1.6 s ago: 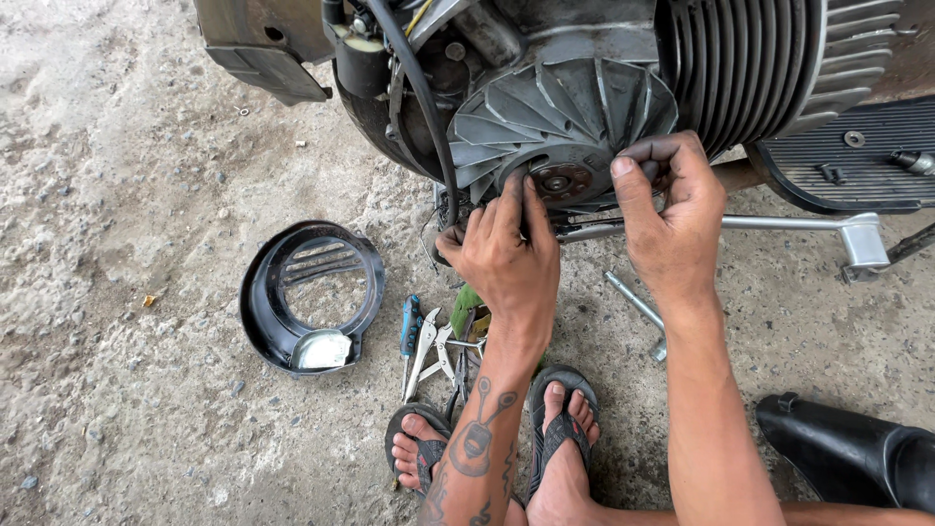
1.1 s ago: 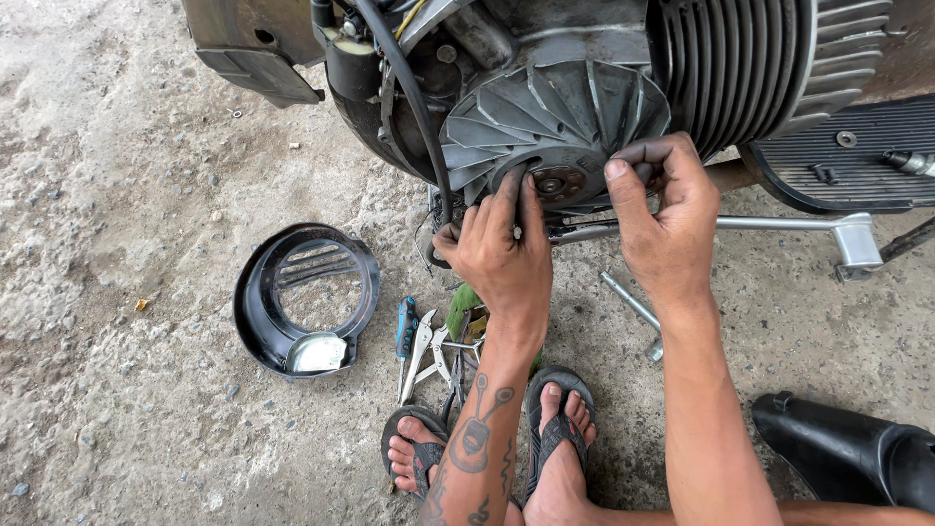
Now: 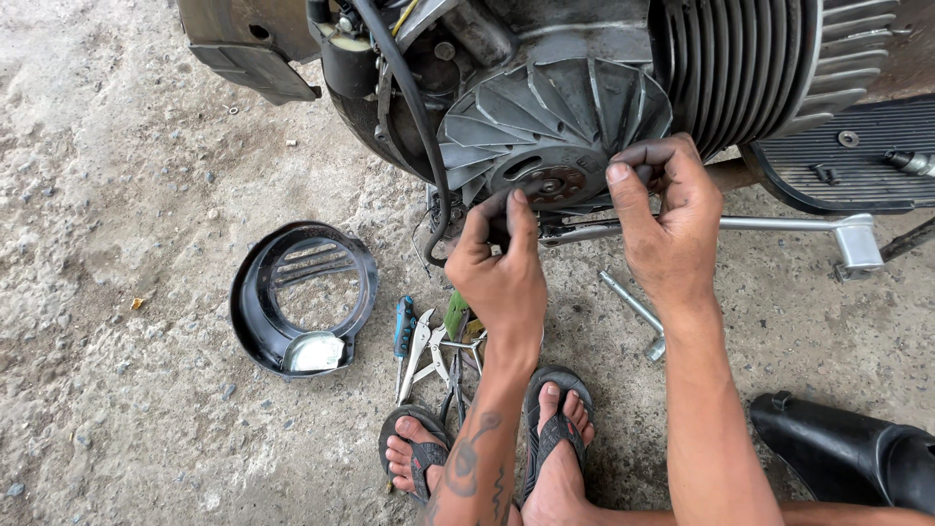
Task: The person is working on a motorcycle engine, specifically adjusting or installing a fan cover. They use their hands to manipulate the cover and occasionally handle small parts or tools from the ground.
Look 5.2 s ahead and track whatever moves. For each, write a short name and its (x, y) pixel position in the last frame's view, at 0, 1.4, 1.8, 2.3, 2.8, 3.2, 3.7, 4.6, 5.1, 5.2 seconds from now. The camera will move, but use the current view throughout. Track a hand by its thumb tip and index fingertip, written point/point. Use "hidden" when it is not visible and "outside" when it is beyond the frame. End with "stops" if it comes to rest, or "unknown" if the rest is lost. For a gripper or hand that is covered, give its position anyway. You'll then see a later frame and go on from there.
left hand: (520, 195)/(528, 195) (514, 174)/(518, 196) (511, 174)/(519, 194) (516, 171)/(516, 181) (514, 173)/(511, 173) (518, 178)/(519, 175) (521, 173)/(521, 166) stops

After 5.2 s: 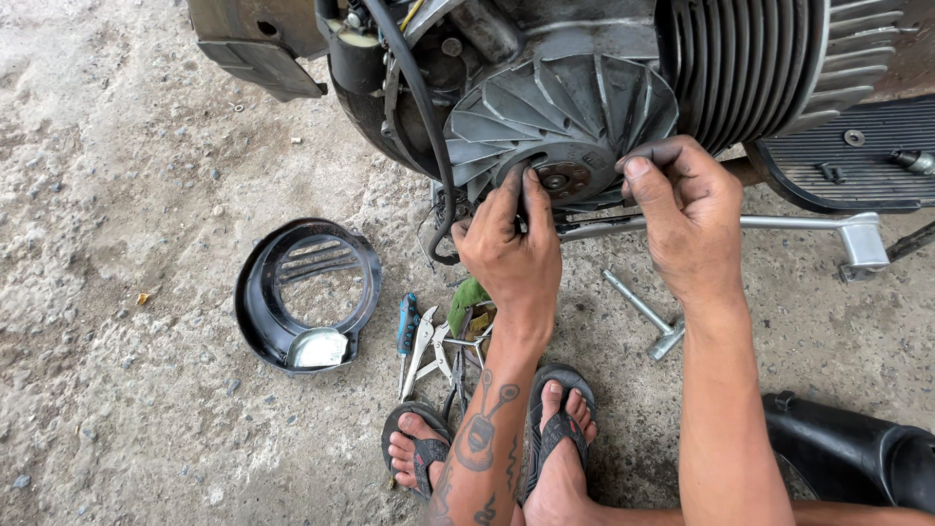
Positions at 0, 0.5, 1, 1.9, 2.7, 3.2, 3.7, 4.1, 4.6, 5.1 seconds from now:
left hand: (526, 173)/(526, 165) (528, 176)/(526, 163) (527, 177)/(528, 167) (522, 177)/(521, 173) (529, 177)/(527, 167) (522, 180)/(524, 171) (520, 175)/(515, 182) (519, 168)/(517, 183) (522, 172)/(517, 189) (519, 168)/(520, 181)

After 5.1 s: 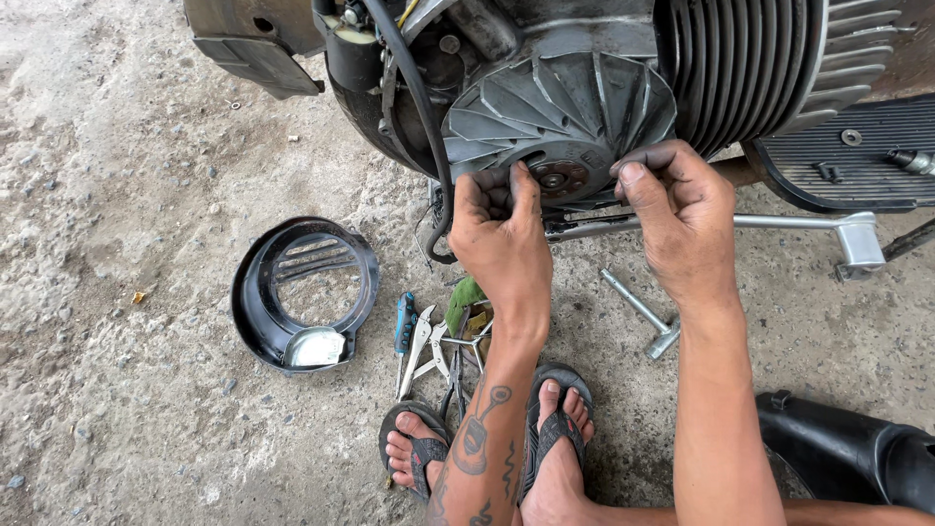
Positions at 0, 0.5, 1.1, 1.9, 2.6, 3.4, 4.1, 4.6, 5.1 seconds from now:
left hand: (516, 169)/(517, 182) (525, 180)/(525, 168) (526, 184)/(522, 168) (519, 182)/(518, 173) (522, 179)/(521, 173) (521, 176)/(516, 174) (523, 181)/(520, 170) (529, 183)/(525, 166) (526, 187)/(530, 161)
right hand: (626, 167)/(618, 171) (625, 168)/(615, 174) (624, 166)/(613, 174) (624, 168)/(615, 176) (624, 169)/(615, 175) (653, 124)/(658, 146) stops

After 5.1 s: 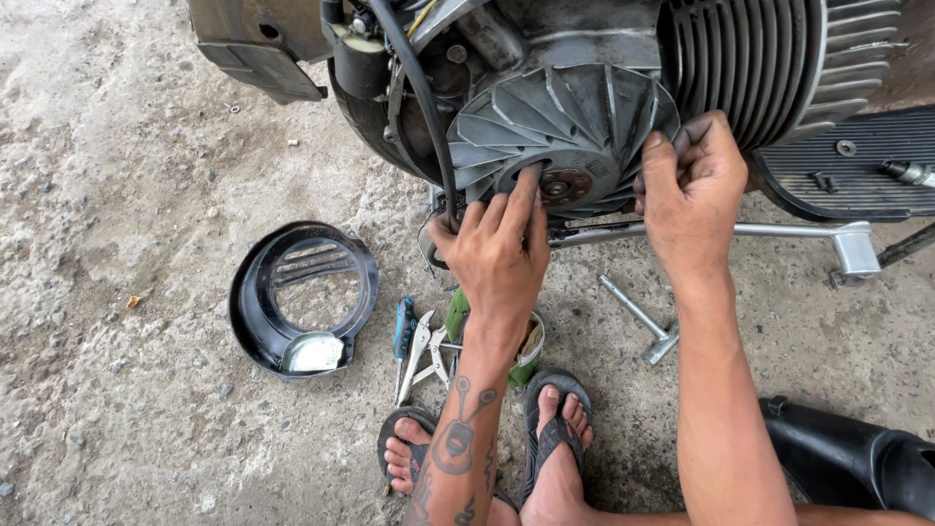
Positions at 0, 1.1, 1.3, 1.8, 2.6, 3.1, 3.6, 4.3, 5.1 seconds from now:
small thin dark strip: hidden hidden hidden hidden hidden (534, 185) (532, 181) (533, 188) (574, 318)
left hand: (530, 193)/(534, 168) (535, 191)/(530, 178) (533, 188)/(528, 175) (534, 188)/(528, 175) (537, 198)/(533, 170) (537, 192)/(527, 184) (530, 183)/(525, 194) (531, 199)/(526, 203) (569, 340)/(557, 326)
right hand: (654, 130)/(661, 157) (663, 136)/(667, 153) (661, 135)/(663, 154) (658, 134)/(664, 156) (665, 136)/(671, 155) (670, 139)/(676, 158) (667, 140)/(673, 161) (672, 140)/(678, 161) (595, 307)/(585, 306)

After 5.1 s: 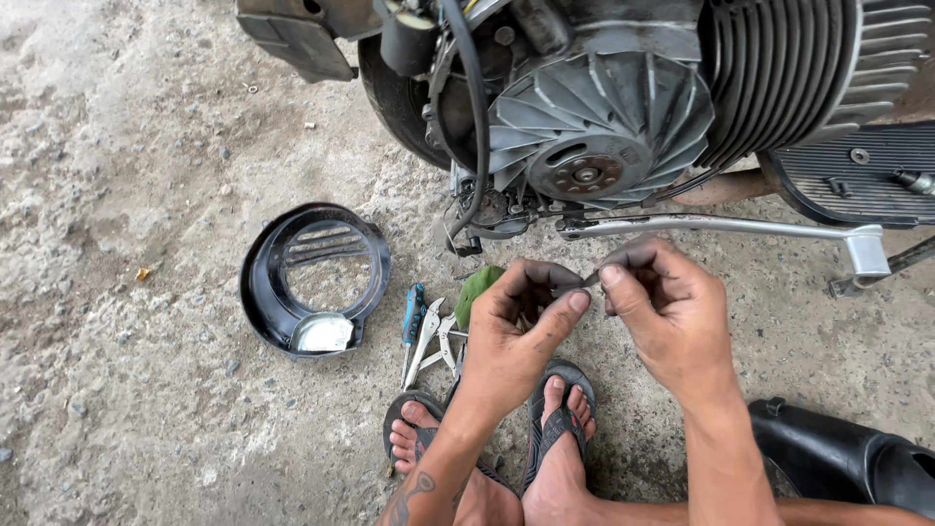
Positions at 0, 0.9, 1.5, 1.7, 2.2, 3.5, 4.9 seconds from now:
small thin dark strip: (590, 281) (550, 297) (561, 299) (560, 301) (555, 311) (519, 311) (520, 317)
left hand: (586, 299)/(574, 287) (547, 312)/(546, 292) (552, 304)/(556, 297) (553, 312)/(552, 302) (551, 319)/(547, 318) (513, 318)/(511, 298) (511, 322)/(504, 322)
right hand: (611, 272)/(601, 272) (564, 302)/(565, 294) (573, 298)/(573, 294) (574, 301)/(577, 297) (566, 316)/(572, 311) (532, 317)/(537, 306) (532, 313)/(537, 310)

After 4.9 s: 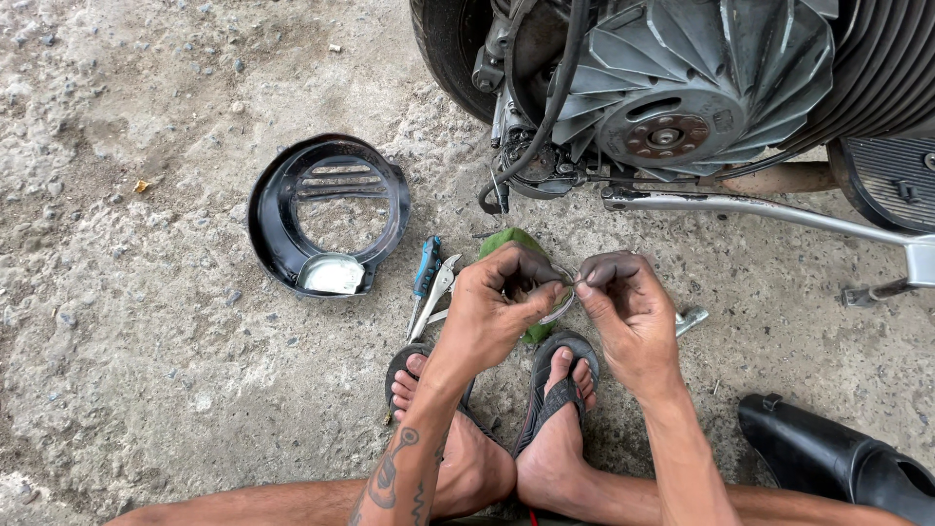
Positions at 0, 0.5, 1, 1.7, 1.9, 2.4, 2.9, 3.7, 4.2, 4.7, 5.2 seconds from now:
small thin dark strip: (571, 282) (574, 279) (581, 278) (601, 303) (600, 302) (581, 292) (576, 288) hidden hidden hidden hidden
left hand: (561, 286)/(554, 285) (567, 289)/(561, 286) (571, 281)/(561, 236) (589, 312)/(586, 295) (585, 303)/(584, 294) (562, 287)/(567, 285) (556, 279)/(560, 281) (589, 233)/(583, 232) (654, 113)/(646, 126) (659, 107)/(647, 132) (661, 105)/(646, 124)
right hand: (583, 280)/(590, 276) (585, 284)/(595, 274) (593, 281)/(600, 274) (622, 308)/(643, 293) (624, 307)/(636, 292) (603, 302)/(605, 291) (592, 296)/(597, 291) (736, 157)/(748, 134) (808, 64)/(840, 49) stops

